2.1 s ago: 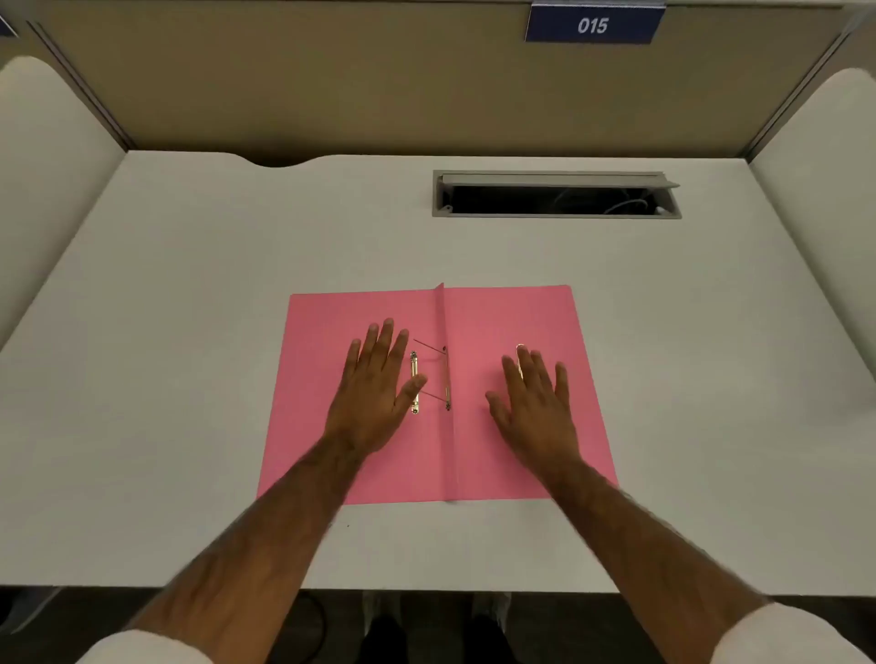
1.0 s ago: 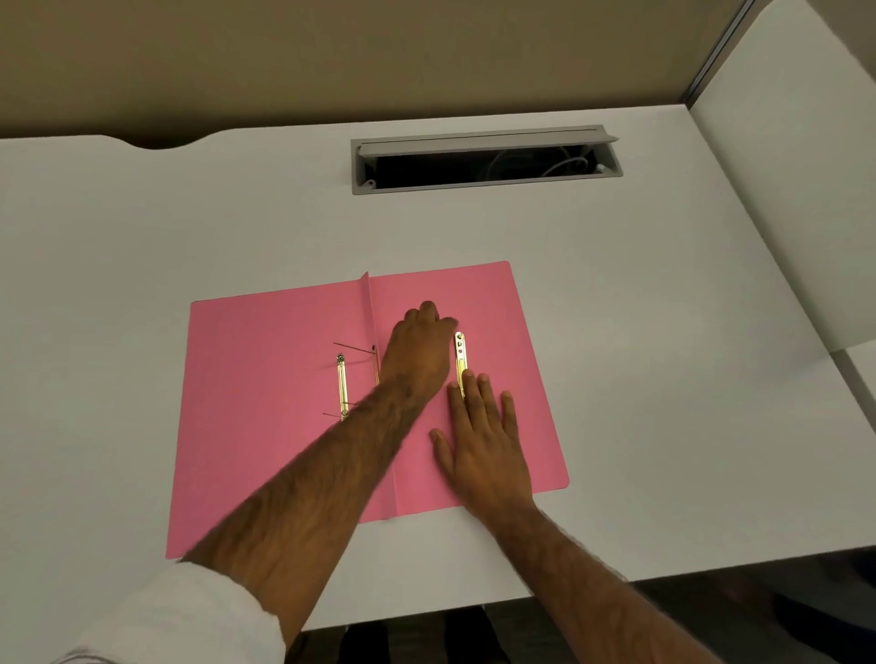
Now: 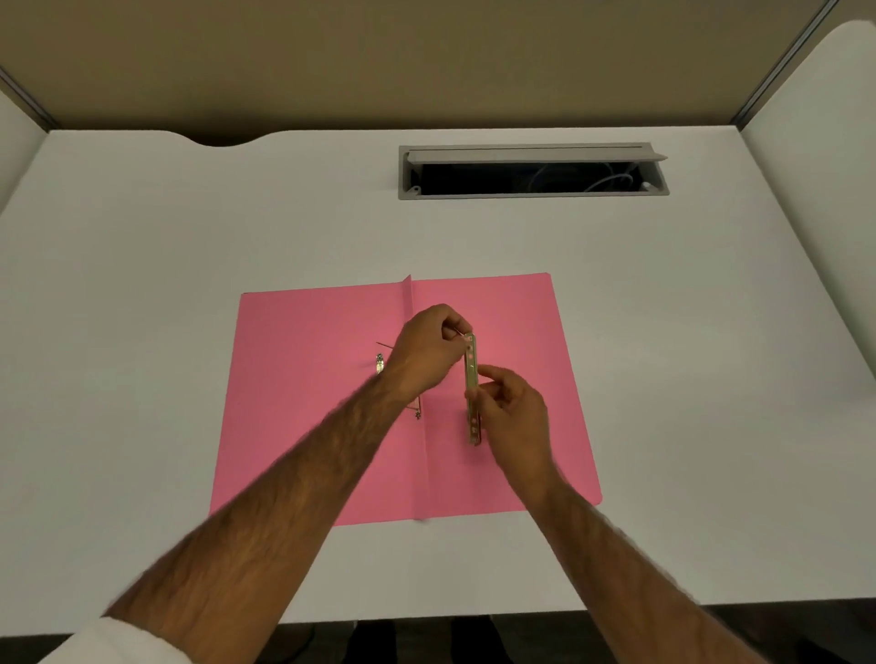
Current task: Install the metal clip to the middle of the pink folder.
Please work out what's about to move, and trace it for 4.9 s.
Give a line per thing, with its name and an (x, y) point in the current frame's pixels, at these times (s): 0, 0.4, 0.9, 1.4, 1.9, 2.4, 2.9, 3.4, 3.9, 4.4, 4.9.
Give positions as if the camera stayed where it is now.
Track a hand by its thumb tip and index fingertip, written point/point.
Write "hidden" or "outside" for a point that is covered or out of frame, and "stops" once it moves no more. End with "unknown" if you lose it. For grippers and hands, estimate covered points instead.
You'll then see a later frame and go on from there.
gold metal clip bar: (472, 389) (444, 382) (434, 391) (425, 366) (412, 366) (409, 370) (411, 368) (411, 374) (408, 377) (412, 371) (413, 379)
left hand: (462, 340)/(465, 331) (370, 350)/(375, 345) (414, 381)/(420, 363) (419, 391)/(424, 372) (416, 381)/(418, 347) (414, 387)/(409, 341) stops
right hand: (479, 393)/(475, 370) (449, 387)/(444, 383) (445, 387)/(442, 390) (435, 359)/(432, 361) (420, 357)/(419, 359) (420, 362)/(419, 364) (421, 360)/(420, 362) (420, 365)/(420, 369) (418, 380)/(418, 374) (422, 375)/(423, 368) (424, 387)/(425, 379)

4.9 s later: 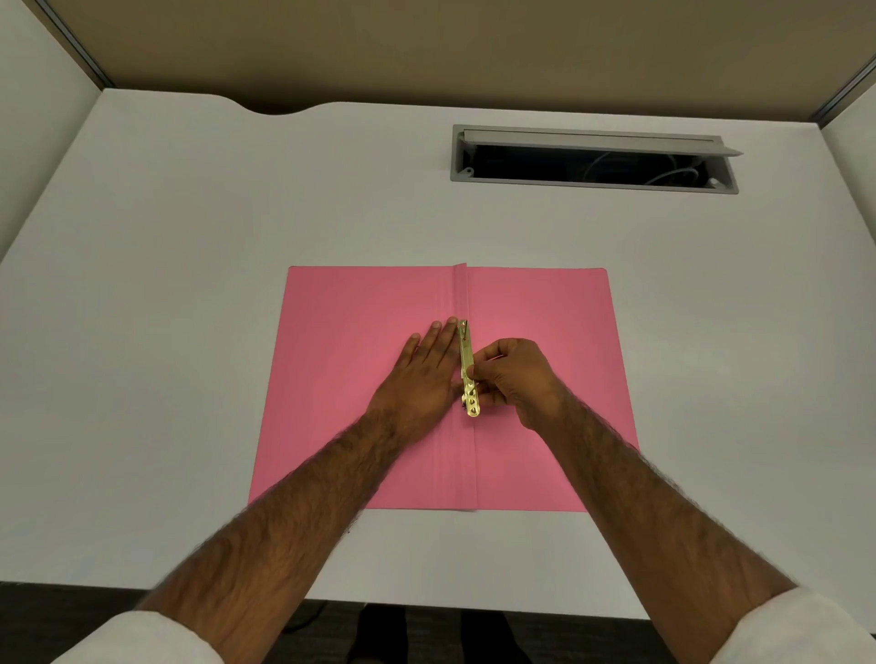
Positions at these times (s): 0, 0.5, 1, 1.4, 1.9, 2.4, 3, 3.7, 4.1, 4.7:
left hand: (466, 376)/(457, 326) (444, 370)/(452, 320) (461, 376)/(466, 343) (469, 388)/(470, 348) (467, 393)/(473, 341) stops
right hand: (474, 377)/(474, 369) (471, 380)/(472, 367) (475, 380)/(482, 376) (482, 376)/(481, 373) (476, 351)/(475, 333) (479, 330)/(480, 332) (474, 324)/(472, 323) (473, 320)/(476, 316) (489, 333)/(492, 313) (479, 409)/(472, 399)

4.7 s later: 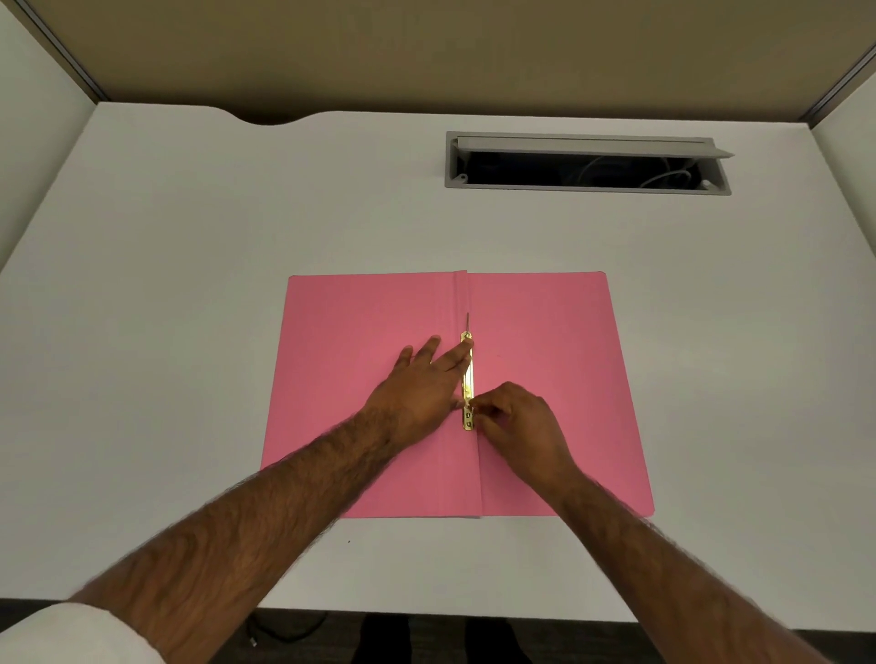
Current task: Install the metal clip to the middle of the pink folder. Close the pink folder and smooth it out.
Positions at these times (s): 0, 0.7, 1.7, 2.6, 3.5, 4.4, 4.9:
gold metal clip bar: (468, 381) (463, 385) (468, 385) (483, 388) (461, 364) stops
left hand: (463, 402)/(467, 350) (461, 403)/(467, 350) (461, 401)/(467, 352) (464, 399)/(466, 350) (304, 324)/(305, 298) (291, 264)/(290, 276) (286, 307)/(302, 301)
right hand: (477, 415)/(470, 406) (477, 428)/(479, 426) (474, 451)/(476, 431) (469, 425)/(465, 405) (460, 420)/(471, 382) (446, 397)/(461, 367) (492, 337)/(470, 361)

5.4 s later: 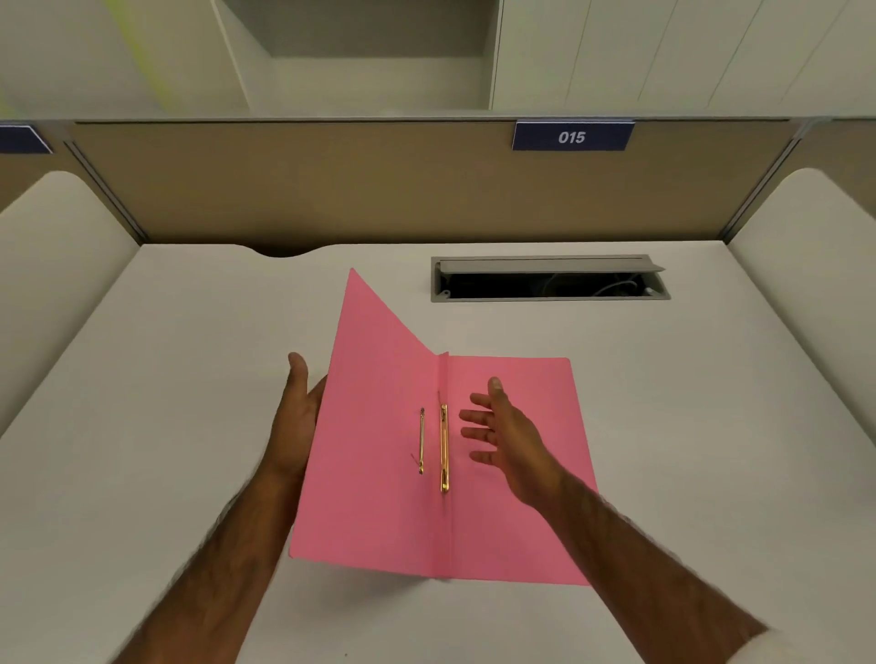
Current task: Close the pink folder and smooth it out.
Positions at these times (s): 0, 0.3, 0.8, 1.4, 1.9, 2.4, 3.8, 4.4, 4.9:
pink folder: (446, 463) (500, 468) (530, 459) (510, 466) (505, 462) (505, 462) (363, 323) (358, 305) (357, 302)
left hand: (300, 354)/(370, 366) (421, 428)/(443, 408) (479, 489)/(449, 434) (464, 501)/(444, 443) (466, 451)/(445, 401) (443, 446)/(412, 423) (287, 341)/(297, 334) (293, 320)/(300, 317) (294, 316)/(298, 315)
right hand: (492, 382)/(469, 398) (532, 357)/(493, 365) (571, 398)/(574, 380) (552, 437)/(577, 411) (492, 467)/(518, 422) (495, 468)/(520, 424) (428, 365)/(428, 351) (415, 327)/(413, 318) (405, 319)/(409, 307)

